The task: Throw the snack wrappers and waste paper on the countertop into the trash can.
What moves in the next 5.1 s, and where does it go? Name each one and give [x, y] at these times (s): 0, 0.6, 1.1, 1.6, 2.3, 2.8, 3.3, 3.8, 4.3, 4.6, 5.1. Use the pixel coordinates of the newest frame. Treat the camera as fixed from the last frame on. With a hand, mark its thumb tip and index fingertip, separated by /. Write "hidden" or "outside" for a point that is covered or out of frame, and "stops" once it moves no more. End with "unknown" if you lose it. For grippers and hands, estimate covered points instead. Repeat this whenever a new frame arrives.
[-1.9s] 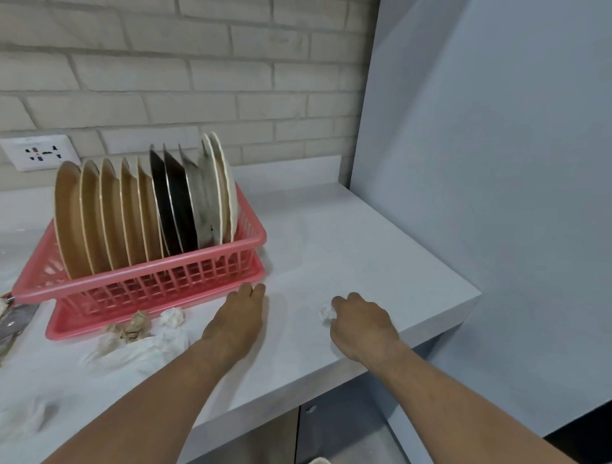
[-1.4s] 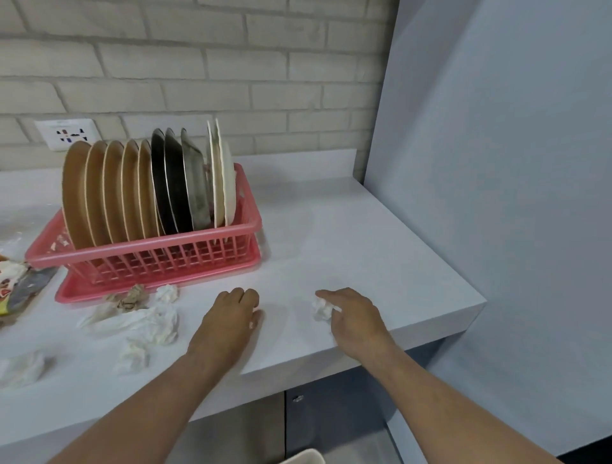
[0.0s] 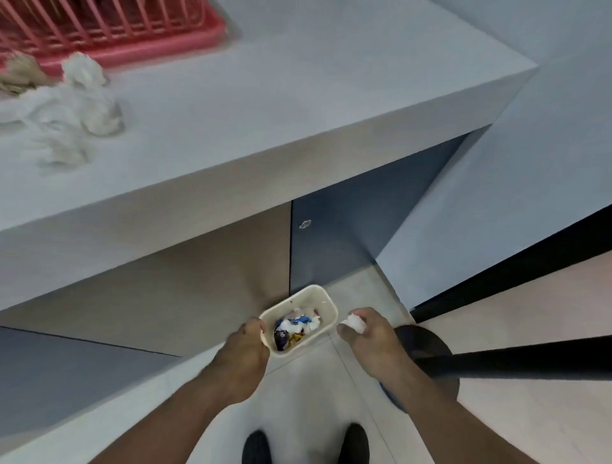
small white tissue wad: [354, 323] [334, 340] hidden hidden hidden hidden hidden hidden hidden hidden hidden
small crumpled white tissue: [59, 148] [59, 148] [59, 148] [59, 148] [59, 148] [119, 121] [176, 96] [228, 73] hidden hidden hidden
crumpled white tissue wad: [98, 113] [98, 113] [98, 113] [98, 113] [98, 113] [98, 113] [98, 113] [167, 158] hidden hidden hidden
small white tissue ball: [82, 70] [82, 70] [82, 70] [82, 70] [82, 70] [82, 70] [82, 70] [82, 70] [87, 86] hidden hidden
small brown paper scrap: [21, 74] [21, 74] [21, 74] [21, 74] [21, 74] [21, 74] [21, 74] [21, 74] [31, 87] [37, 95] hidden
left hand: [260, 343]/[266, 342] [299, 326]/[295, 316] [284, 317]/[285, 314] [322, 282]/[316, 279] [169, 162]/[186, 155] outside [8, 97]/[36, 79] [170, 144]/[157, 144] outside/[9, 48] outside/[14, 50] [24, 50]/outside
right hand: [340, 325]/[346, 318] [326, 344]/[331, 341] [297, 325]/[300, 304] [345, 281]/[342, 271] [322, 166]/[307, 143] outside/[14, 118] [125, 160]/[104, 150] [197, 67]/[209, 91] [80, 69]/[57, 47] [128, 87]/[151, 90] [161, 73]/[164, 69]

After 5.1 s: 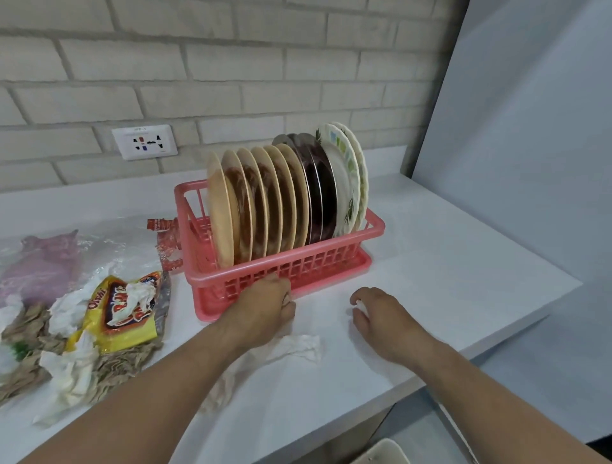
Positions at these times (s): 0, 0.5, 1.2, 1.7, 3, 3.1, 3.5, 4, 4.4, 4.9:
long twisted white tissue: [287, 348] [311, 339] [346, 327] [481, 353] outside outside hidden hidden hidden hidden
left hand: [292, 301]/[285, 307] [275, 294]/[271, 303] [302, 302]/[281, 324] [408, 345]/[417, 349] outside outside outside outside outside/[447, 448] outside
right hand: [358, 307]/[350, 298] [266, 357]/[281, 341] [323, 329]/[343, 337] [453, 352]/[453, 350] outside outside outside outside/[448, 442] outside/[498, 428] outside

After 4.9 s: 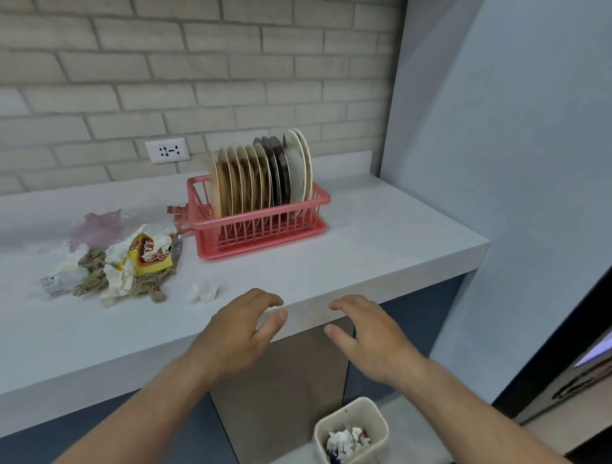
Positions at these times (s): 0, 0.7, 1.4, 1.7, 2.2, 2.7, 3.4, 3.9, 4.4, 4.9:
crumpled off-white tissue: [203, 292] [211, 288] [220, 284] hidden hidden hidden hidden hidden hidden hidden
large crumpled brown napkin: [149, 284] [157, 288] [186, 284] [187, 283] hidden hidden hidden hidden hidden hidden
crumpled cream tissue: [119, 280] [119, 280] [119, 280] [119, 280] [119, 280] [111, 278] [159, 266] [203, 239] [257, 238] [259, 272]
left hand: [284, 311]/[285, 301] [134, 287]/[138, 280] [172, 303]/[181, 297] [170, 293]/[185, 279] [168, 315]/[171, 303] [82, 240]/[85, 252] [135, 284]/[133, 282] [180, 262]/[185, 257] [220, 264]/[214, 264] [236, 268]/[220, 294]
right hand: [327, 323]/[327, 301] [181, 293]/[198, 271] [202, 276]/[213, 290] [216, 277]/[222, 298] [188, 273]/[197, 290] [70, 288]/[130, 286] [163, 281]/[168, 280] [205, 241]/[219, 259] [246, 255]/[253, 241] [256, 293]/[260, 280]

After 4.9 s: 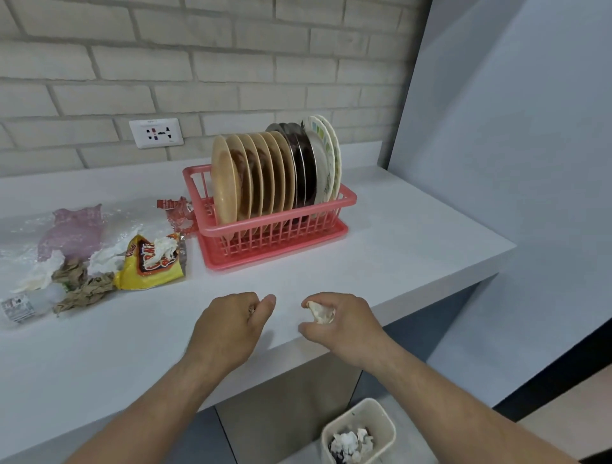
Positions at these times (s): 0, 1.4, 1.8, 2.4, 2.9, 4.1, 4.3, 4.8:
crumpled cream tissue: [321, 312] [423, 450] [392, 435] [397, 424] [397, 424] hidden hidden hidden
left hand: [272, 293]/[253, 327] [359, 454]/[360, 428] [353, 436]/[353, 435] [365, 421]/[362, 415] [410, 364]/[402, 363] [212, 268]/[218, 271] [159, 244]/[161, 232] [149, 210]/[148, 217]
right hand: [299, 325]/[299, 305] outside [375, 450]/[374, 440] [380, 426]/[374, 411] [421, 350]/[411, 333] [248, 283]/[249, 275] [190, 281]/[194, 273] [156, 268]/[159, 267]

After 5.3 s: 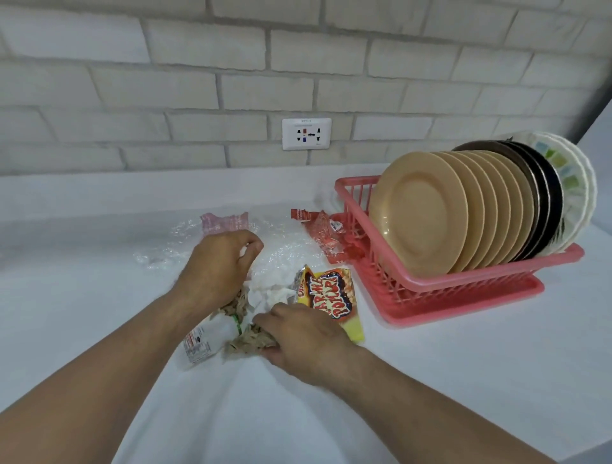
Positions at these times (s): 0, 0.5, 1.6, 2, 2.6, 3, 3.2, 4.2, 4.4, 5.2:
flat crumpled white tissue: hidden hidden [263, 286] [315, 305] [409, 340] [575, 460] outside hidden hidden hidden
yellow snack wrapper: [329, 299] [329, 299] [321, 308] [329, 334] [540, 403] outside outside outside outside outside
long crumpled brown napkin: [251, 340] [305, 318] hidden hidden hidden hidden hidden hidden hidden hidden
left hand: [258, 239]/[259, 244] [284, 303]/[279, 297] [263, 282]/[271, 274] [271, 292]/[282, 285] [445, 345]/[454, 339] outside outside outside outside outside
right hand: [263, 344]/[258, 316] [315, 324]/[307, 322] [296, 338]/[315, 303] [323, 335]/[331, 328] [506, 430]/[515, 385] outside outside outside outside outside

